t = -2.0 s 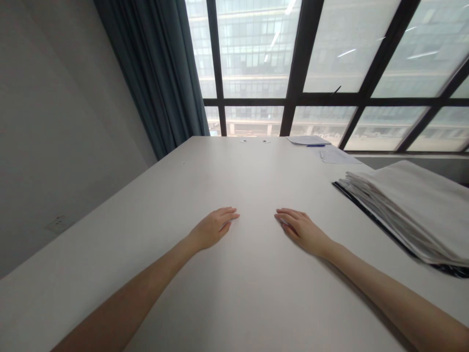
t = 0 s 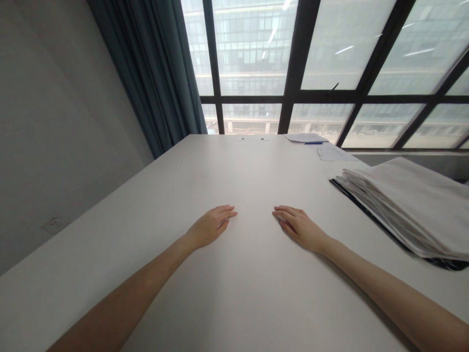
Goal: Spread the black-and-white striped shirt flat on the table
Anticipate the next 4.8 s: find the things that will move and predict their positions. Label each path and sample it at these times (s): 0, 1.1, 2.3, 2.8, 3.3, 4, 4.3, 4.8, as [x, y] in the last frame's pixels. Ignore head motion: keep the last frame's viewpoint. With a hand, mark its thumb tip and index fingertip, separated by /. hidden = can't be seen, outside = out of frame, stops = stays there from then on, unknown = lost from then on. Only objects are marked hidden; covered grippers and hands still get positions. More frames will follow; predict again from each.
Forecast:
white shirt: [418, 198] [420, 184] [289, 166] [245, 236] [234, 227] [203, 190] [204, 187] [237, 172]
left hand: [227, 220]/[238, 215] [227, 219]/[238, 214] [232, 172]/[232, 184] [199, 163]/[201, 166] [178, 239]/[190, 236] [157, 171]/[171, 167] [181, 162]/[192, 167] [154, 145]/[158, 150]
right hand: [282, 223]/[272, 216] [385, 184]/[385, 188] [314, 71]/[310, 93] [291, 172]/[284, 165] [225, 202]/[224, 201] [228, 187]/[218, 174] [212, 178]/[214, 184] [292, 132]/[296, 143]

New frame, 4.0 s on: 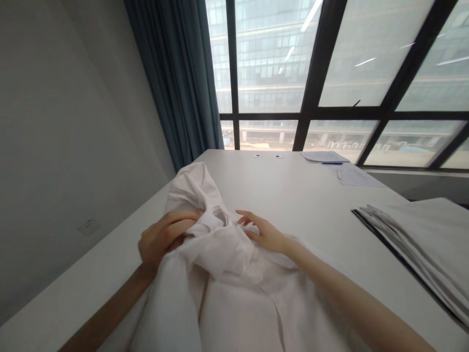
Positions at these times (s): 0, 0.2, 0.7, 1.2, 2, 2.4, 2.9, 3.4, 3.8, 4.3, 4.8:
white shirt: [231, 269] [234, 274] [259, 227] [263, 242] [251, 252] [252, 248] [234, 233] [175, 213] stops
white shirt: [432, 240] [432, 240] [432, 240] [432, 240] [432, 240] [432, 240] [438, 217] [388, 262] [283, 247] [289, 245] [276, 239]
left hand: [188, 232]/[200, 225] [209, 221]/[217, 223] [181, 181]/[184, 183] [243, 220]/[243, 206] [171, 213]/[181, 209] [210, 233]/[221, 233] [180, 216]/[194, 206] [264, 221]/[271, 211] [260, 224]/[262, 226] [240, 198]/[237, 207] [247, 199]/[249, 207]
right hand: [246, 229]/[237, 213] [233, 224]/[233, 227] [314, 176]/[317, 184] [300, 220]/[297, 223] [295, 227]/[290, 218] [296, 220]/[285, 209] [383, 222]/[394, 225] [354, 197]/[354, 198] [288, 199]/[284, 202] [317, 196]/[310, 193] [281, 222]/[270, 217]

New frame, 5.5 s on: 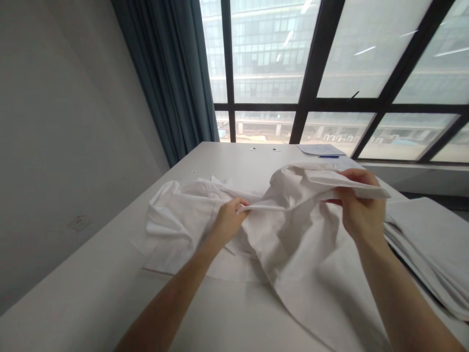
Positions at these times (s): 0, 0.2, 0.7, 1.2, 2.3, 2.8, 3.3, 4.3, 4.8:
white shirt: [308, 235] [297, 224] [293, 255] [286, 257] [281, 268] [258, 227] [263, 253] [283, 256] [273, 257]
left hand: [249, 212]/[251, 208] [224, 170]/[226, 170] [231, 194]/[228, 178] [205, 200]/[212, 189] [287, 248]/[285, 234] [155, 168]/[161, 173] [241, 228]/[241, 216] [229, 218]/[225, 228] [250, 182]/[251, 190]
right hand: [333, 181]/[339, 178] [365, 176]/[365, 171] [314, 204]/[328, 207] [341, 195]/[346, 188] [257, 175]/[276, 180] [316, 134]/[317, 140] [281, 212]/[277, 209] [385, 194]/[380, 193] [359, 226]/[353, 223]

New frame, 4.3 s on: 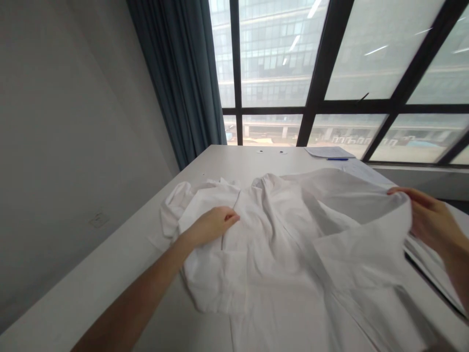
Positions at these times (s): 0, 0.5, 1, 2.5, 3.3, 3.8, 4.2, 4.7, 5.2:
white shirt: [293, 249] [284, 252] [223, 220] [210, 194] [209, 199] stops
white shirt: [451, 269] [451, 269] [451, 269] [451, 269] [439, 224] [363, 240] [295, 253] [288, 242] [286, 259]
left hand: [240, 216]/[237, 225] [260, 183]/[260, 191] [217, 169]/[213, 163] [248, 206]/[245, 207] [275, 243]/[276, 233] [274, 235]/[275, 214] [294, 245]/[290, 218] [252, 208]/[253, 207] [263, 201]/[277, 217]
right hand: [394, 196]/[389, 194] [367, 226]/[361, 224] [282, 247]/[270, 240] unknown

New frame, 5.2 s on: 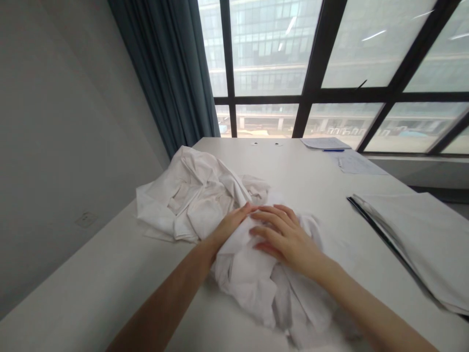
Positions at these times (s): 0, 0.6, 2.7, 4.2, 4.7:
white shirt: [278, 274] [295, 258] [252, 246] [257, 216] [282, 189]
left hand: [254, 199]/[270, 216] [268, 239]/[269, 237] [207, 219]/[204, 200] [247, 219]/[209, 182] [292, 279]/[285, 254]
right hand: [262, 242]/[253, 231] [299, 195]/[300, 196] [275, 219]/[274, 222] [260, 153]/[272, 175] unknown

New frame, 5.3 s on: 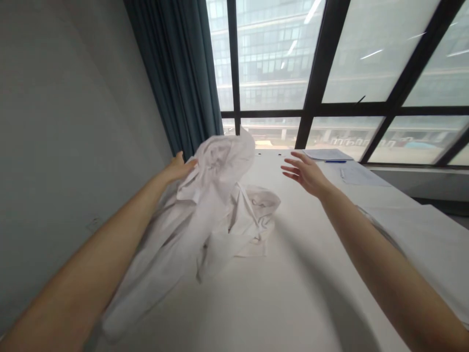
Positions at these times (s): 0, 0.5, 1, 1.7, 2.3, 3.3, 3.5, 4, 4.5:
white shirt: [432, 242] [432, 227] [334, 243] [291, 244] [281, 254] [300, 253] [308, 248] [291, 248] [260, 227]
left hand: [204, 156]/[188, 150] [223, 230]/[227, 216] [292, 235]/[288, 210] [230, 202]/[238, 198] [258, 213]/[263, 204] [281, 253]/[279, 229] [260, 244]/[263, 227] [209, 179]/[210, 182] [140, 146]/[138, 150]
right hand: [289, 160]/[290, 153] [393, 235]/[400, 243] [317, 197]/[314, 209] [342, 184]/[338, 183] [266, 231]/[262, 211] [309, 199]/[310, 195] [329, 191]/[331, 188] [375, 205]/[379, 201] [372, 228]/[395, 241]

